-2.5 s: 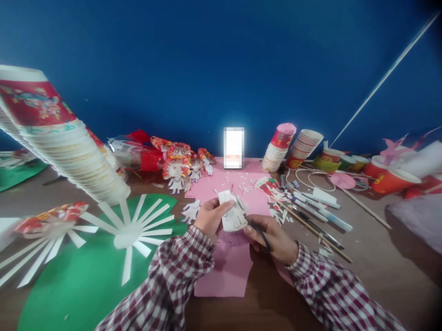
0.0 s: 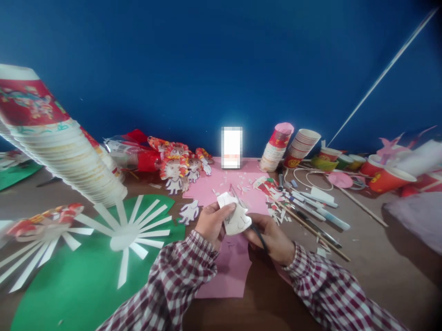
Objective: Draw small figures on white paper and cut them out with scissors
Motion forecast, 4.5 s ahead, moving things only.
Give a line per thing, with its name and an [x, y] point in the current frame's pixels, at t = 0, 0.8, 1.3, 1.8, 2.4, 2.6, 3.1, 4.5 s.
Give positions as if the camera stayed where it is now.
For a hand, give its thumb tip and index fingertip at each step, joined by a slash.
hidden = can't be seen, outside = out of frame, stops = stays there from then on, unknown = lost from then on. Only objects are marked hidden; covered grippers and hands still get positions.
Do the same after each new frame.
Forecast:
white and red paper cup piece with drawn figure: [234, 214] [239, 220] [239, 219] [237, 221] [239, 220] [241, 219] [246, 216] [235, 221]
black-handled scissors: [250, 222] [254, 228] [254, 229] [252, 229] [254, 230] [255, 231] [256, 232] [251, 226]
left hand: [237, 203]/[237, 201] [236, 203]/[229, 203] [236, 204]/[229, 205] [236, 206]/[230, 204] [236, 205]/[229, 205] [236, 204]/[229, 205] [237, 203]/[228, 208] [234, 204]/[226, 200]
right hand: [239, 236]/[236, 227] [242, 239]/[243, 236] [242, 239]/[236, 231] [240, 240]/[235, 233] [240, 240]/[236, 235] [240, 240]/[236, 235] [240, 235]/[242, 235] [240, 240]/[245, 237]

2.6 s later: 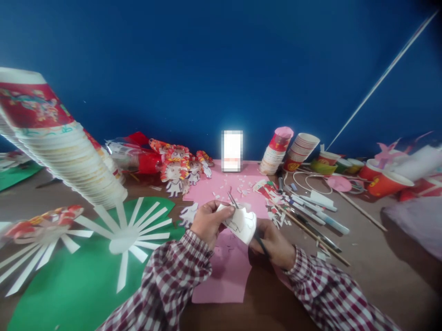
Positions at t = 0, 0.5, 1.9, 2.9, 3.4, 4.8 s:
black-handled scissors: [256, 234] [257, 236] [252, 229] [250, 226] [250, 226] [256, 233]
right hand: [240, 244]/[236, 238] [240, 238]/[242, 239] [240, 243]/[246, 240] [241, 245]/[241, 237] [240, 245]/[243, 239] [243, 233]/[250, 240]

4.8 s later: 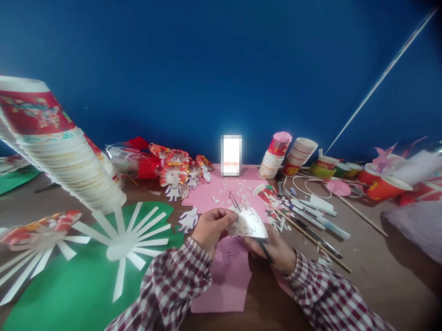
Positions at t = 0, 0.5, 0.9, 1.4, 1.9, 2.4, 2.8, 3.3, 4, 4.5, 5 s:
white and red paper cup piece with drawn figure: [247, 223] [247, 216] [246, 214] [245, 208] [237, 214] [235, 216] stops
black-handled scissors: [256, 239] [253, 237] [252, 239] [252, 237] [247, 234] [247, 228] stops
left hand: [239, 214]/[233, 217] [240, 216]/[235, 219] [240, 216]/[235, 220] [240, 216]/[239, 219] [243, 218]/[236, 219] [247, 222]/[241, 218] [244, 225]/[239, 216] [242, 222]/[236, 216] [244, 221]/[239, 216] [241, 222]/[236, 213] [245, 216]/[239, 210]
right hand: [243, 240]/[249, 246] [242, 239]/[246, 247] [238, 247]/[242, 246] [238, 244]/[237, 240] [243, 239]/[241, 234] [251, 237]/[246, 234] stops

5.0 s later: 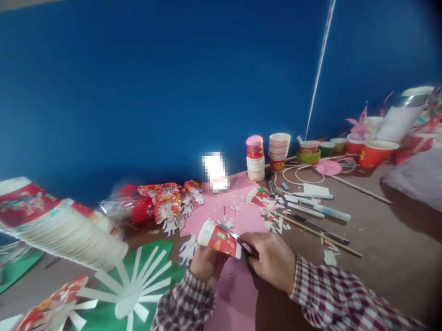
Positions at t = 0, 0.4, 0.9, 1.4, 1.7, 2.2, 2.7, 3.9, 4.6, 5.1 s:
white and red paper cup piece with drawn figure: [220, 239] [219, 240] [219, 239] [220, 239] [221, 237] [221, 237] [224, 234] [237, 230] [237, 231] [240, 227]
black-handled scissors: [240, 241] [240, 241] [240, 241] [240, 242] [240, 241] [239, 242] [240, 241] [252, 222] [251, 223] [254, 220]
right hand: [248, 251]/[242, 250] [248, 252]/[243, 251] [248, 251]/[244, 251] [248, 252]/[245, 250] [246, 251]/[244, 250] [247, 252]/[244, 251] [248, 249]/[245, 249] [243, 235]/[244, 224] [243, 235]/[244, 226] [244, 233]/[249, 225]

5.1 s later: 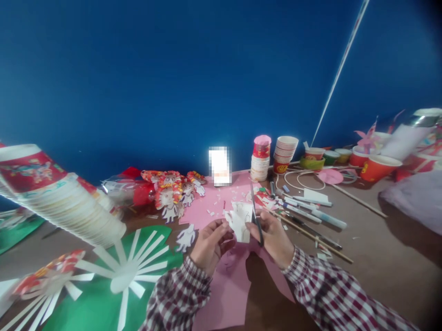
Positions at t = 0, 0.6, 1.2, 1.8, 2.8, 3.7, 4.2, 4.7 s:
white and red paper cup piece with drawn figure: [240, 221] [229, 228] [244, 263] [240, 236] [237, 239] [237, 242] [223, 231] [222, 230]
black-handled scissors: [255, 216] [257, 213] [249, 223] [262, 214] [259, 217] [258, 219] [241, 228] [239, 231]
left hand: [229, 223]/[226, 223] [224, 222]/[221, 224] [243, 249]/[239, 252] [210, 212]/[212, 222] [237, 228]/[237, 226] [236, 228]/[237, 228] [221, 218]/[221, 219] [217, 217]/[218, 218]
right hand: [244, 227]/[249, 220] [248, 220]/[249, 212] [244, 240]/[238, 225] [252, 222]/[254, 209] [247, 227]/[251, 213] [245, 226]/[250, 214] [237, 241]/[232, 233] [231, 246]/[229, 238]

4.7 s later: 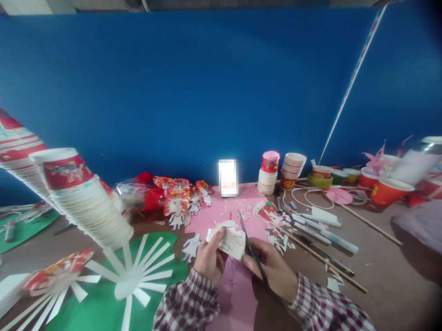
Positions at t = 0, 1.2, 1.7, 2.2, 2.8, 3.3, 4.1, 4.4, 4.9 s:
white and red paper cup piece with drawn figure: [230, 242] [223, 247] [226, 248] [229, 248] [237, 254] [239, 249] [244, 254] [249, 261] [245, 255]
black-handled scissors: [248, 245] [246, 254] [248, 255] [249, 252] [250, 251] [249, 246] [259, 235] [260, 233] [265, 231]
left hand: [226, 228]/[227, 229] [229, 235]/[227, 237] [232, 236]/[231, 236] [229, 230]/[230, 232] [233, 237]/[232, 236] [233, 235]/[230, 237] [242, 240]/[238, 242] [248, 247]/[243, 247] [241, 240]/[240, 243]
right hand: [240, 260]/[237, 251] [249, 275]/[243, 270] [249, 272]/[245, 271] [248, 267]/[245, 267] [248, 269]/[244, 266] [246, 258]/[249, 263] [249, 247]/[251, 231] [252, 247]/[251, 230] [255, 237]/[258, 227]

